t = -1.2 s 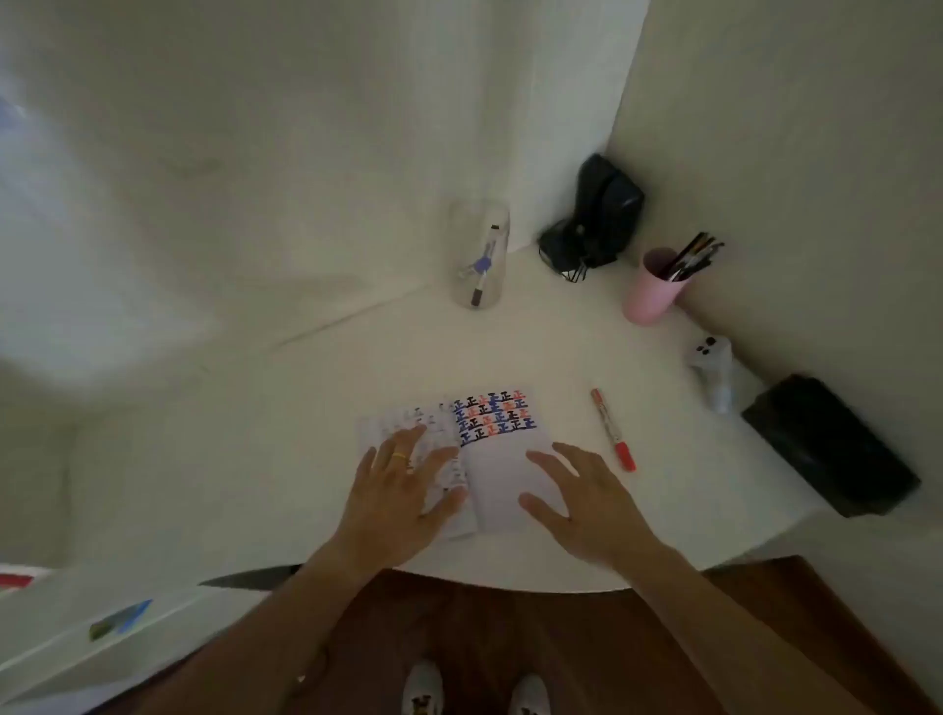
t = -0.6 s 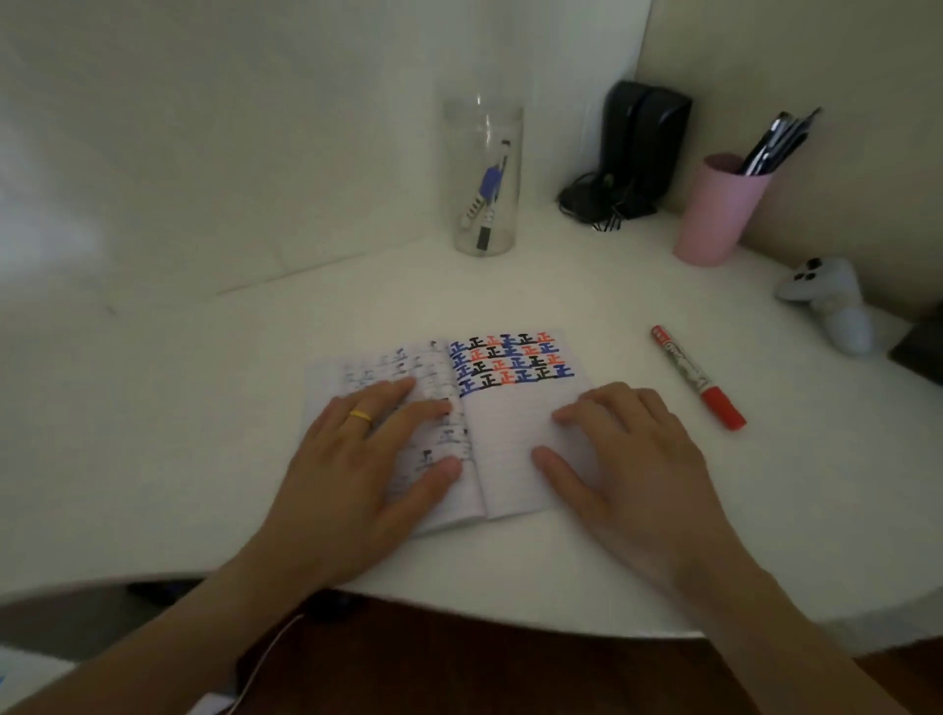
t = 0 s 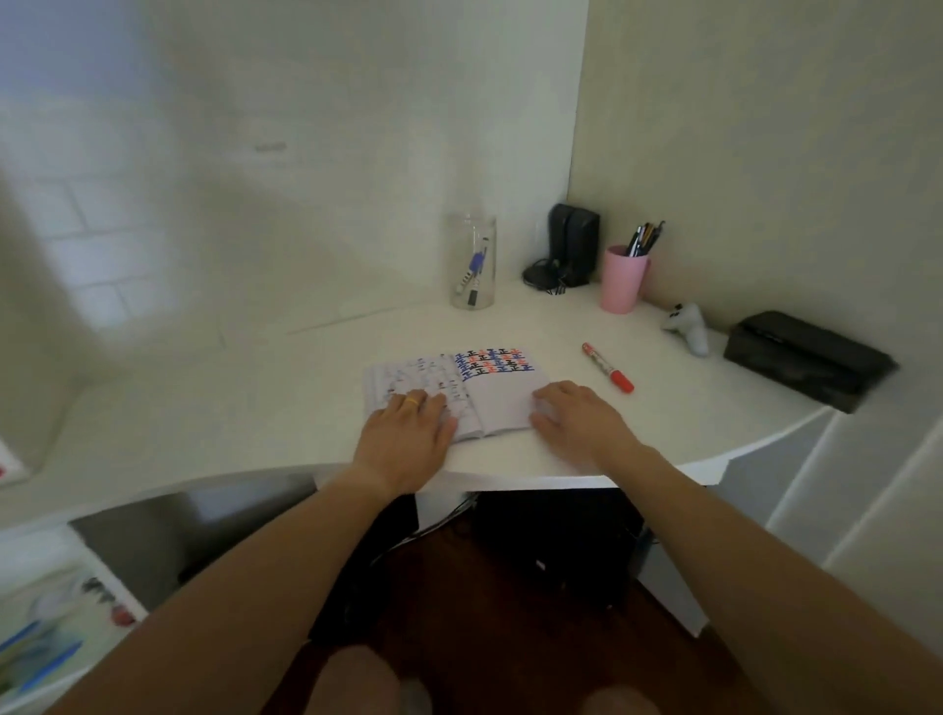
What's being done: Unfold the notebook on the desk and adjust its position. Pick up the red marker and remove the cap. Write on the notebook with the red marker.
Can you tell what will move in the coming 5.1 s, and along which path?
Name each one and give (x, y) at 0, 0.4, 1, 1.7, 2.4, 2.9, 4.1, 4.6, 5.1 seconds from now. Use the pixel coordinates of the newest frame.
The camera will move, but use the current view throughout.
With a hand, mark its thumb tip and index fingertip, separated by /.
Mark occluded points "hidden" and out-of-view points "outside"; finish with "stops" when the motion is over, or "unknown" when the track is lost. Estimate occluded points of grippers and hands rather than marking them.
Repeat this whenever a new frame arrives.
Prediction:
red marker: (606, 367) (588, 353) (507, 294) (507, 303) (564, 294) (509, 345) (516, 356) stops
red marker cap: (622, 382) (566, 359) (485, 326) (477, 323) (465, 328) (454, 360) stops
left hand: (450, 419)/(436, 405) (454, 384)/(441, 378) (471, 329)/(462, 315) (473, 306)/(464, 333) (467, 337)/(460, 341) (461, 364)/(463, 358) stops
right hand: (538, 414)/(539, 397) (602, 371)/(592, 353) (489, 309)/(488, 298) (486, 298)/(480, 312) (546, 286)/(535, 293) (481, 354)/(477, 352) (487, 364)/(486, 364) stops

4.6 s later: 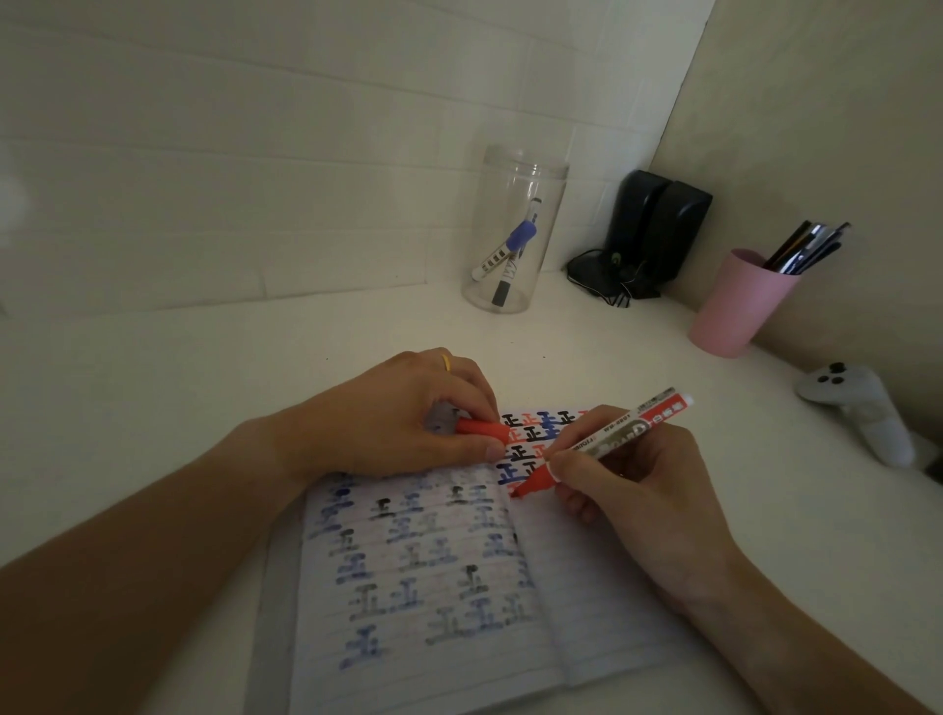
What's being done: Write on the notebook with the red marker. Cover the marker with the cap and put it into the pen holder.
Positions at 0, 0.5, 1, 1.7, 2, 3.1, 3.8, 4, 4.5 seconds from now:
red marker: (604, 441) (608, 441) (634, 393) (608, 353) (583, 360) (567, 373) (543, 383) (565, 167) (518, 190)
red marker cap: (482, 431) (482, 430) (488, 419) (484, 347) (498, 353) (492, 360) (561, 325) (618, 109) (537, 145)
left hand: (506, 449)/(506, 432) (506, 450)/(507, 434) (510, 431)/(503, 425) (482, 350)/(508, 320) (492, 361)/(517, 323) (484, 309)/(446, 390) (452, 358)/(441, 362) (446, 353)/(432, 370) (446, 352)/(435, 363)
right hand: (554, 459)/(550, 461) (555, 458)/(557, 464) (588, 408)/(586, 416) (585, 344)/(575, 342) (566, 354)/(551, 347) (555, 372)/(548, 352) (547, 368)/(565, 305) (586, 141)/(642, 87) (530, 136)/(539, 129)

